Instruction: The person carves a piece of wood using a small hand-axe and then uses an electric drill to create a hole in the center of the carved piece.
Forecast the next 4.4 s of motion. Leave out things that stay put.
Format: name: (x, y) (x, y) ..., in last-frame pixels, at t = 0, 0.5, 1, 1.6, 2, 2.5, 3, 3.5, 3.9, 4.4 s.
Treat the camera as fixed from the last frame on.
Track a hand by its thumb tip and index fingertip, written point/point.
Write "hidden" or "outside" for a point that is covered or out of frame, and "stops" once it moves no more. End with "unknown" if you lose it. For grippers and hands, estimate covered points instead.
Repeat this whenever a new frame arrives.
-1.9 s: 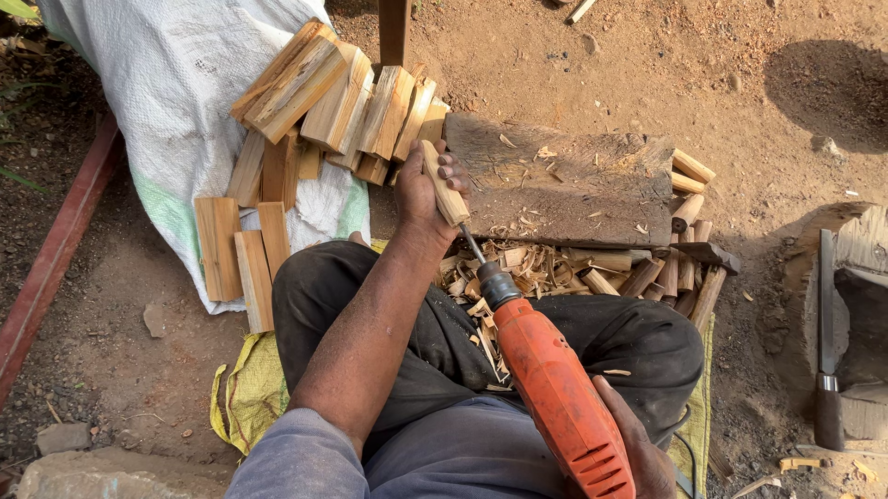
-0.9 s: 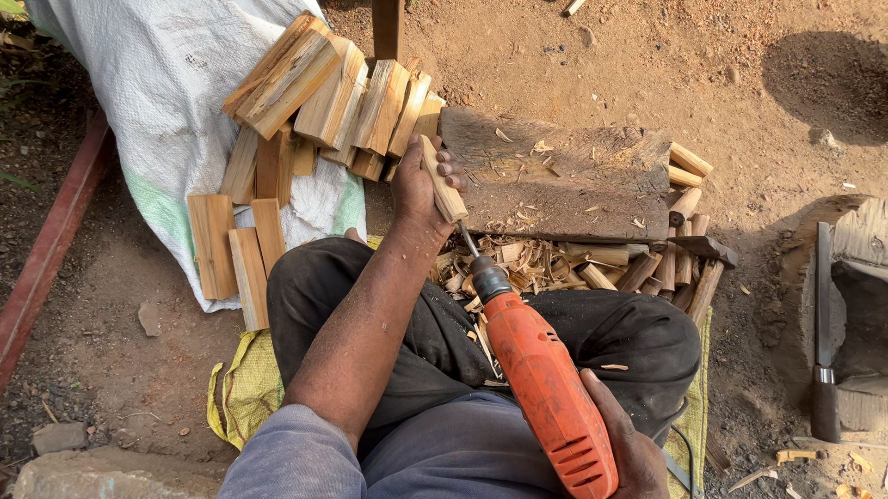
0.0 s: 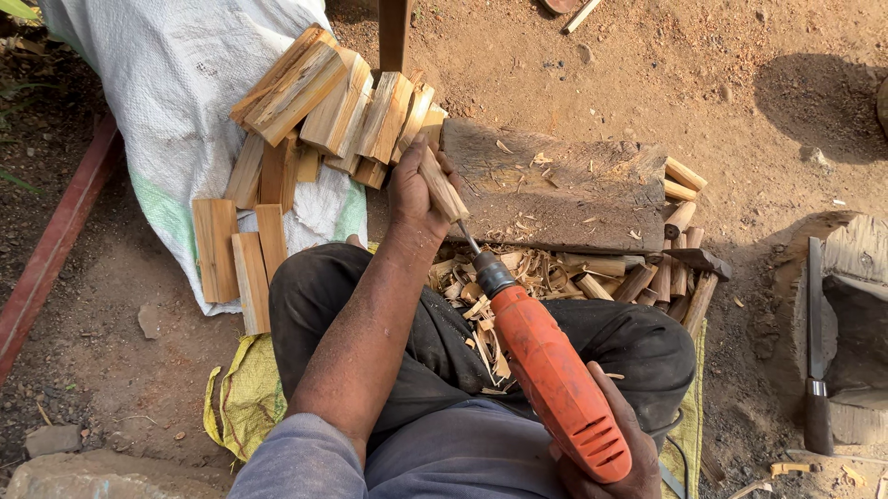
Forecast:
orange electric drill: (552, 366) (549, 362) (561, 376) (541, 367) (537, 370) (555, 382) (557, 373) (540, 362) (529, 357) (534, 349)
left hand: (415, 139)/(431, 147) (409, 144)/(435, 147) (415, 143)/(439, 150) (425, 142)/(439, 153) (428, 146)/(441, 154) (421, 146)/(439, 156) (427, 147)/(442, 157) (440, 149)/(446, 161) stops
right hand: (558, 441)/(598, 367) (554, 443)/(599, 371) (569, 433)/(606, 371) (570, 417)/(567, 376) (565, 415)/(560, 377) (566, 427)/(593, 373) (574, 433)/(599, 377) (542, 434)/(581, 367) (526, 424)/(569, 359) (534, 424)/(576, 354)

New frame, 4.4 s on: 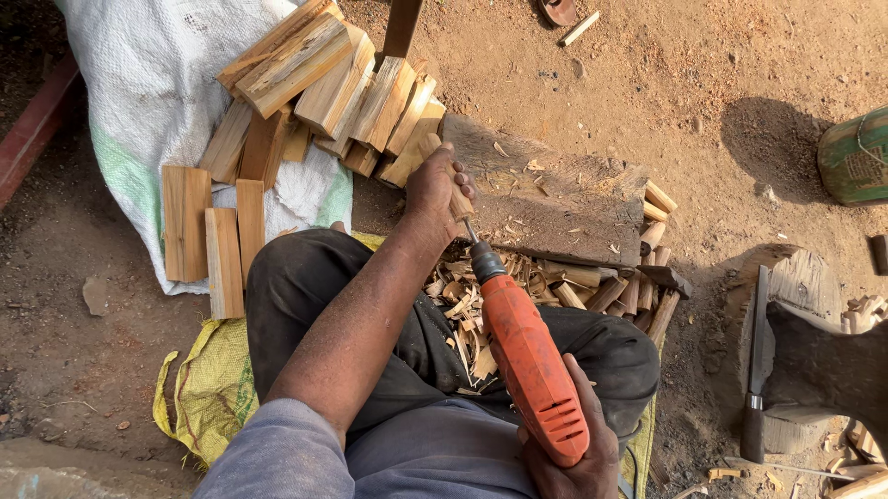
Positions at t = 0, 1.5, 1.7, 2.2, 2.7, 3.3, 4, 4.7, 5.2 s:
orange electric drill: (530, 355) (532, 362) (533, 359) (540, 350) (546, 362) (536, 364) (570, 360) (579, 359) (549, 350)
left hand: (448, 147)/(452, 163) (454, 152)/(456, 162) (454, 152)/(454, 163) (448, 145)/(451, 158) (451, 146)/(452, 156) (445, 143)/(454, 152) (425, 136)/(435, 143) (428, 134)/(439, 140) (448, 152)/(453, 165)
right hand: (526, 428)/(570, 362) (524, 429)/(569, 365) (522, 425)/(574, 363) (525, 426)/(578, 360) (534, 438)/(587, 373) (537, 431)/(570, 374) (552, 428)/(581, 382) (565, 435)/(585, 389) (534, 425)/(583, 362)

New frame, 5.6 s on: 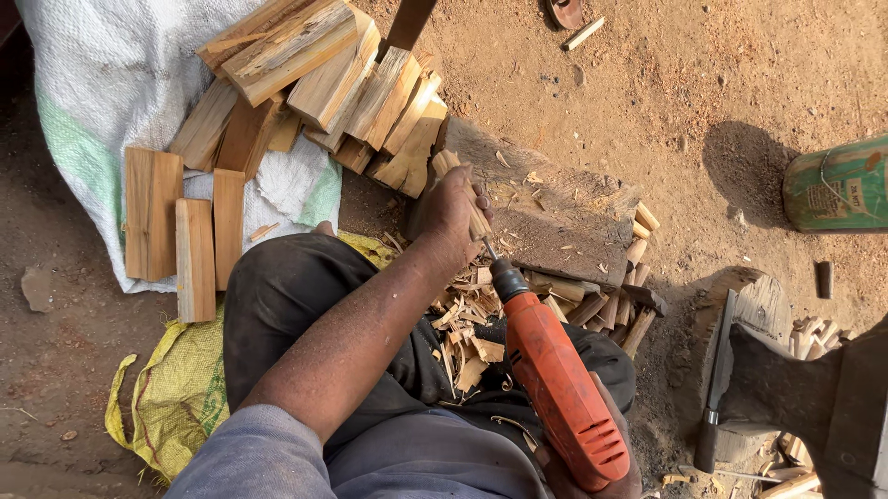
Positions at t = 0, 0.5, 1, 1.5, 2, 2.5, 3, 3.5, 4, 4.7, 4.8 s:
orange electric drill: (561, 376) (583, 452) (577, 457) (584, 467) (575, 455) (584, 473) (580, 468) (573, 454) (575, 451) (586, 470) (586, 468)
carved wooden handle piece: (462, 195) (510, 282) (507, 282) (509, 282) (509, 283) (508, 282) (512, 286) stops
left hand: (466, 169)/(471, 185) (526, 268)/(524, 276) (522, 269)/(521, 275) (521, 271)/(521, 275) (521, 273)/(520, 275) (518, 271)/(518, 273) (524, 275)/(522, 279) (516, 270)/(517, 274) (521, 277)/(519, 278) stops
right hand: (544, 447)/(592, 391) outside/(583, 483) outside/(612, 467) outside/(621, 458) outside/(617, 463) outside/(614, 482) outside/(614, 467) outside/(617, 468) outside/(620, 472) outside/(606, 458) outside/(605, 458)

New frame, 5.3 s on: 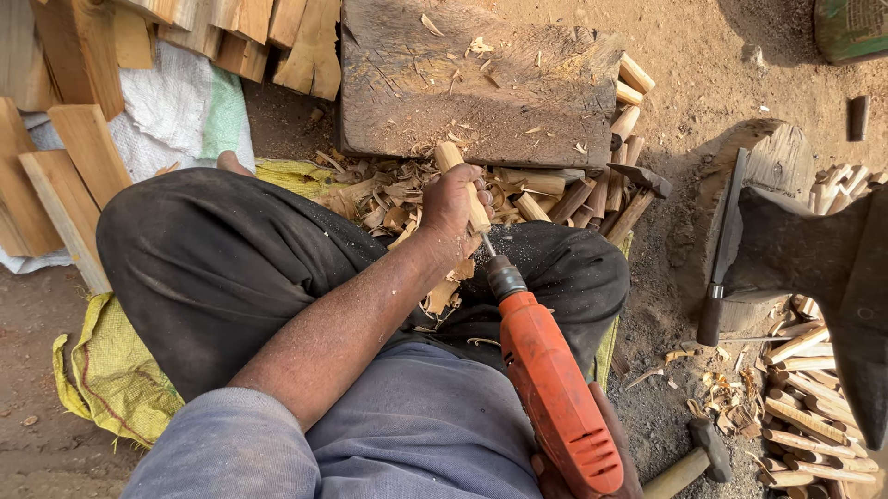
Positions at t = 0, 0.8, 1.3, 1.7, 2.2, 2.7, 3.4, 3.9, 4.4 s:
orange electric drill: (555, 378) (540, 365) (546, 379) (544, 380) (559, 387) (550, 367) (547, 371) (562, 384) (551, 368)
right hand: (542, 440)/(577, 387) (532, 430)/(583, 364) (544, 422)/(590, 358) (550, 415)/(589, 357) (571, 433)/(604, 388) (544, 422)/(589, 356) (547, 417)/(588, 351) (547, 437)/(592, 372) (546, 416)/(588, 348)

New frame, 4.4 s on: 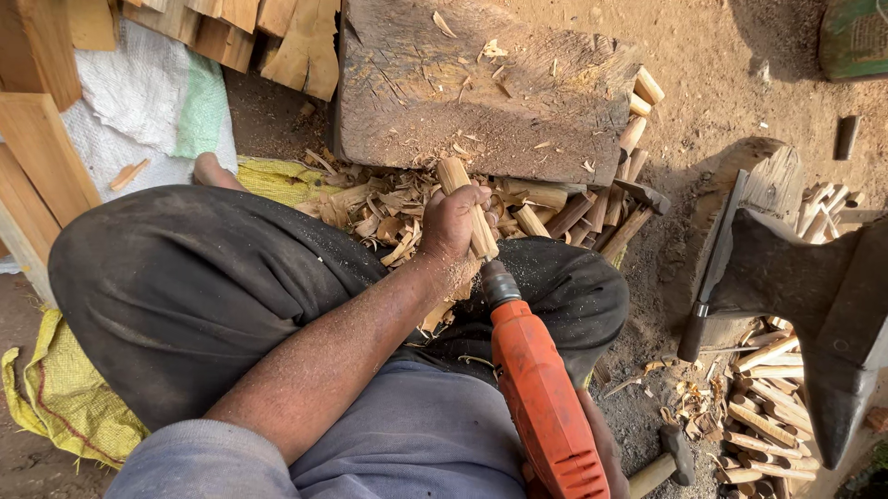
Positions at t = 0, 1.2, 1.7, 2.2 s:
orange electric drill: (545, 394) (566, 418) (549, 389) (537, 357)
right hand: (538, 443)/(584, 375) (537, 463)/(594, 396) (540, 441)/(589, 371) (530, 450)/(586, 378)

